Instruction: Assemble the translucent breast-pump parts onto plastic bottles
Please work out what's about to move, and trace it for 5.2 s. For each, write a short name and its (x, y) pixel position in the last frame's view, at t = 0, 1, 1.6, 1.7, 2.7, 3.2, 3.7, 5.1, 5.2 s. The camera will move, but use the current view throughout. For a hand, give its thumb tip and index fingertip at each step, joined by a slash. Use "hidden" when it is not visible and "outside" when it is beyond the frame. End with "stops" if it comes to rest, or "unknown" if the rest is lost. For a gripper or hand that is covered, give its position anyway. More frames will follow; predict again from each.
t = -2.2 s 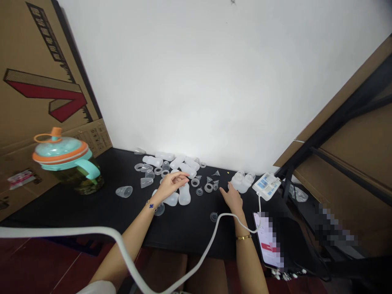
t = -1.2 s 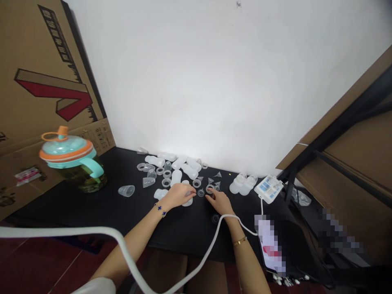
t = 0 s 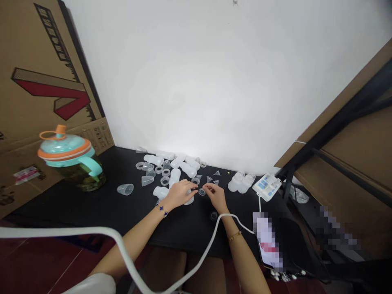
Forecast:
right hand: (204, 187)/(203, 188) (209, 186)/(209, 185) (211, 192)/(209, 188) (211, 193)/(209, 188) (207, 187)/(207, 187) (211, 184)/(213, 184) (218, 180)/(212, 180) (209, 185)/(204, 185) (207, 187)/(204, 185)

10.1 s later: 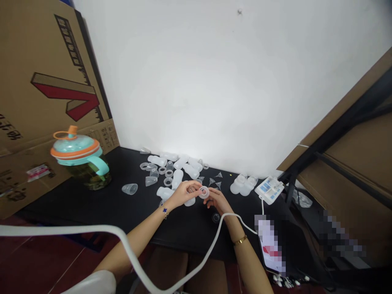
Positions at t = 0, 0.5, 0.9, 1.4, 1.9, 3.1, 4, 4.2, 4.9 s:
left hand: (204, 192)/(203, 188) (200, 186)/(198, 183) (203, 191)/(202, 186) (200, 192)/(201, 190) (201, 193)/(203, 190) (200, 194)/(200, 195) (199, 193)/(197, 196) stops
right hand: (206, 191)/(202, 191) (207, 189)/(205, 183) (203, 194)/(205, 188) (203, 194)/(203, 191) (203, 195)/(201, 195) (201, 194)/(200, 199) stops

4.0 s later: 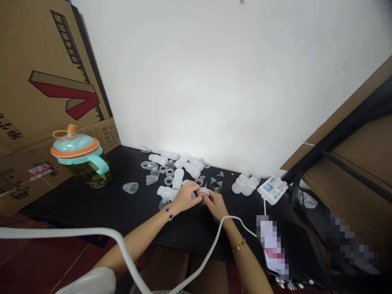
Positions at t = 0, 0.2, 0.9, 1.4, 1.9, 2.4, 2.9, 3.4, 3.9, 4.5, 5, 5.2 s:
right hand: (203, 194)/(201, 199) (203, 194)/(201, 199) (203, 195)/(202, 201) (203, 194)/(204, 203) (203, 194)/(204, 204) (203, 195)/(205, 204) (203, 193)/(201, 193) (203, 193)/(201, 194) (205, 191)/(204, 191) (205, 192)/(204, 186) (205, 191)/(207, 188) (206, 191)/(208, 188)

